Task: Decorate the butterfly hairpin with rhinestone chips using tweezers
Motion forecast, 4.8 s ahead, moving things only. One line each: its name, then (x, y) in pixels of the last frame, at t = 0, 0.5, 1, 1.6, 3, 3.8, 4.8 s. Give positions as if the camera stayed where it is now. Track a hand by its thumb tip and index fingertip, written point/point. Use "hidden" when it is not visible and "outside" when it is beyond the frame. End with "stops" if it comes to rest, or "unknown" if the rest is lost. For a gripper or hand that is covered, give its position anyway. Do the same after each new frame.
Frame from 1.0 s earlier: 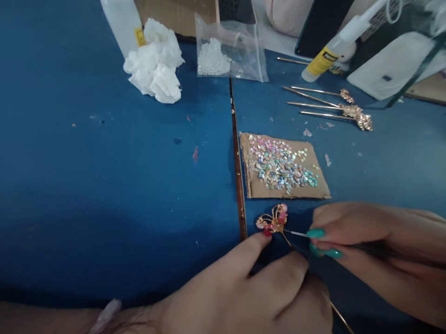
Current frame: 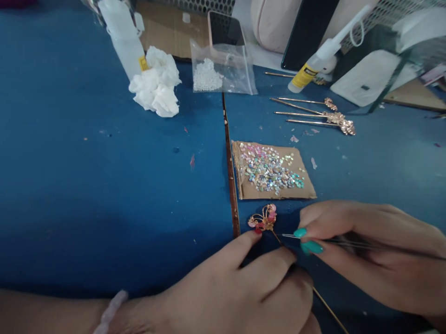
metal tweezers: (359, 245) (407, 223) hidden hidden hidden hidden hidden
small crumpled white tissue: hidden hidden hidden (304, 290) (311, 290) (321, 289) outside
left hand: (308, 307)/(301, 303) (309, 323)/(296, 308) unknown
right hand: (312, 230)/(307, 241) (333, 217)/(342, 234) unknown

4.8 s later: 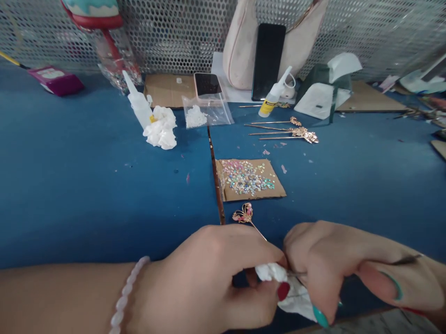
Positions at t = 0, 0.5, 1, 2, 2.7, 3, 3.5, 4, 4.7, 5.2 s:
metal tweezers: (355, 269) (340, 268) (351, 273) (374, 282) (367, 291) (355, 288) (319, 219) (323, 186) (282, 142) (282, 142)
small crumpled white tissue: (286, 288) (272, 286) (276, 289) (295, 289) (285, 272) (283, 281) (282, 306) (281, 328) hidden hidden
left hand: (268, 284)/(281, 298) (256, 286)/(251, 296) (256, 285)/(268, 297) (276, 275)/(290, 283) (264, 264)/(288, 267) (257, 266)/(270, 280) (274, 322)/(275, 332) (269, 316)/(260, 325) (277, 292)/(243, 308) unknown

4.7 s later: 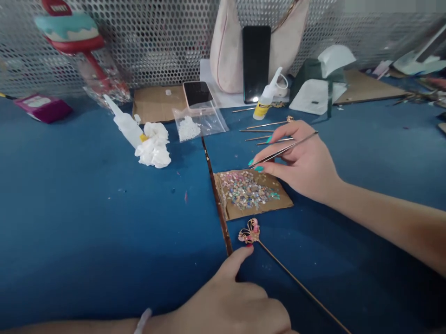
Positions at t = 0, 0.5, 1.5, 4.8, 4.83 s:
metal tweezers: (282, 150) (277, 153) (276, 159) (300, 250) (299, 250)
right hand: (257, 164)/(275, 145) (256, 168)/(270, 153) (254, 173)/(262, 163) (306, 264)/(291, 253) (306, 265)/(290, 252)

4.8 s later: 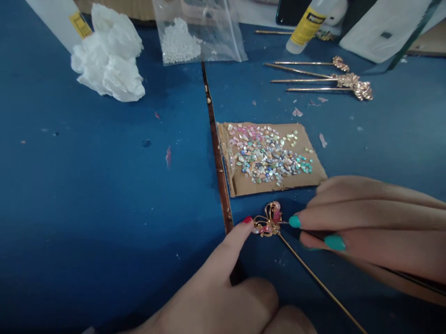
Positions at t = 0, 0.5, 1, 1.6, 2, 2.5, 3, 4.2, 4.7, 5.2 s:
metal tweezers: (366, 261) (367, 261) (393, 194) hidden hidden hidden hidden hidden hidden hidden
small crumpled white tissue: hidden hidden hidden outside outside (286, 332) hidden outside outside outside
small glue bottle with yellow label: (312, 20) (312, 20) (312, 20) (312, 20) (312, 13) hidden hidden (294, 260) (310, 288) (319, 295)
white glue cap with loop: outside outside outside outside outside hidden hidden hidden hidden (323, 89)
left hand: (267, 301)/(257, 333) (271, 300)/(257, 331) outside outside outside outside unknown
right hand: (346, 269)/(320, 247) (341, 279)/(316, 250) unknown

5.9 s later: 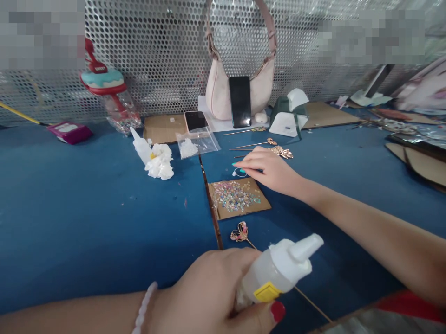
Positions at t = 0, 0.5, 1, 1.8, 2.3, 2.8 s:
small crumpled white tissue: (242, 299) (238, 293) (227, 251) hidden hidden hidden
small glue bottle with yellow label: (275, 273) (272, 261) (301, 198) (290, 191) (292, 215) (291, 214)
left hand: (272, 309)/(279, 298) (268, 294)/(267, 283) (231, 243)/(244, 224) (238, 249)/(245, 235) (241, 252)/(248, 232) (236, 248)/(249, 233)
right hand: (243, 168)/(232, 171) (292, 297)/(248, 256) (323, 208)/(281, 207) (304, 207)/(272, 194) (293, 229)/(277, 212) (294, 227)/(277, 212)

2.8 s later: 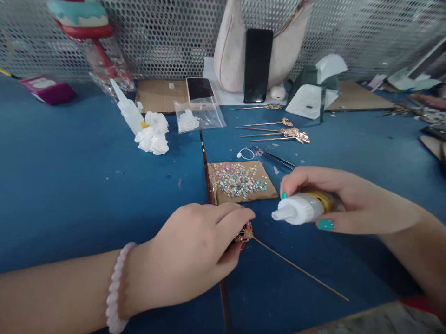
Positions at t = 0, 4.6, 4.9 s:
small glue bottle with yellow label: (308, 207) hidden (292, 216)

